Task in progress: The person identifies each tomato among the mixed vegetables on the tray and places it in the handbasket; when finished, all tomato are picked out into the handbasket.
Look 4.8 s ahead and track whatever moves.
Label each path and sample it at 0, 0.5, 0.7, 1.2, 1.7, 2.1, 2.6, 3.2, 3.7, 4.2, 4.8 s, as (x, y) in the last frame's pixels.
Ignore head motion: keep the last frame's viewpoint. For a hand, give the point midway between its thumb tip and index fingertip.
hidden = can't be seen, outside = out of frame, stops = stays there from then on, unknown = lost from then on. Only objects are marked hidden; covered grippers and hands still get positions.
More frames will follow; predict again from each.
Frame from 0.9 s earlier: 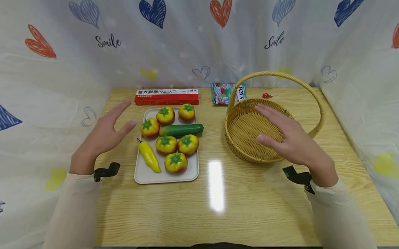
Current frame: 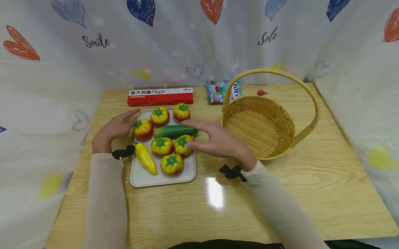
yellow-red tomato: (183, 145) (183, 146) (183, 146) (183, 146) (183, 146) (184, 139) (225, 119) (235, 125) (233, 125) (225, 121) (225, 121)
left hand: (137, 115) (137, 121) stops
right hand: (182, 136) (181, 145) (183, 144) (183, 145) (182, 146) (184, 139) (226, 119) (236, 124) (235, 123) (199, 137) (171, 164)

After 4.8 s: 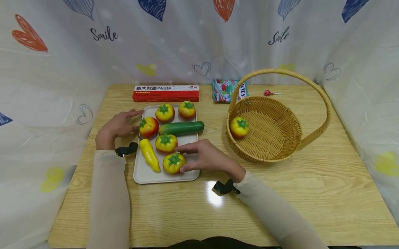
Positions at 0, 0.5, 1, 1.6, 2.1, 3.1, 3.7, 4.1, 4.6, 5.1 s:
yellow-red tomato: (175, 163) (181, 159) (243, 140) (244, 139) (245, 137) (240, 122) stops
yellow-red tomato: (166, 143) (166, 143) (166, 143) (166, 143) (166, 143) (166, 143) (166, 145) (172, 147) (234, 144) (260, 148)
right hand: (176, 162) (184, 158) (245, 141) (245, 138) (244, 131) (169, 138) (164, 144) (172, 146) (236, 144) (260, 146)

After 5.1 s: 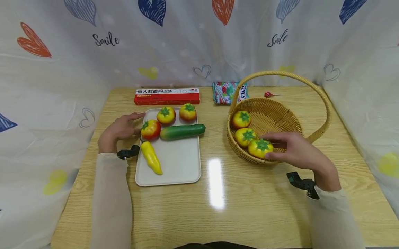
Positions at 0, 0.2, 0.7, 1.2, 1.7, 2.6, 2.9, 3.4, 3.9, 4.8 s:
yellow-red tomato: (261, 149) (254, 147) (246, 140) (247, 142) (238, 126) stops
yellow-red tomato: (188, 113) (188, 113) (188, 113) (188, 113) (188, 113) (187, 113) (186, 113) (195, 124) (257, 137) (253, 147)
right hand: (261, 147) (255, 147) (247, 141) (245, 137) (208, 119) (185, 109) (183, 109) (195, 120) (256, 136) (252, 145)

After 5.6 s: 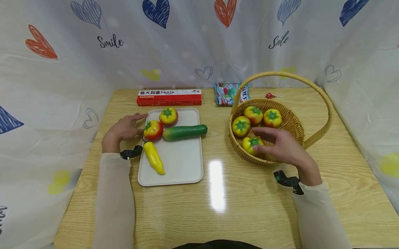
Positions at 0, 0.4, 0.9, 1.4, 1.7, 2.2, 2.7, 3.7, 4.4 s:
yellow-red tomato: (168, 117) (168, 117) (168, 117) (168, 116) (167, 117) (179, 118) (251, 122) (261, 132) (261, 134)
right hand: (251, 140) (229, 130) (178, 116) (161, 111) (164, 115) (178, 116) (250, 121) (260, 125) (196, 128)

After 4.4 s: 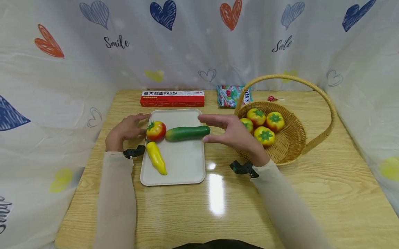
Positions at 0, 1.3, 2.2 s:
yellow-red tomato: (156, 131) (155, 132) (226, 138)
right hand: (200, 128) (152, 128) (220, 136)

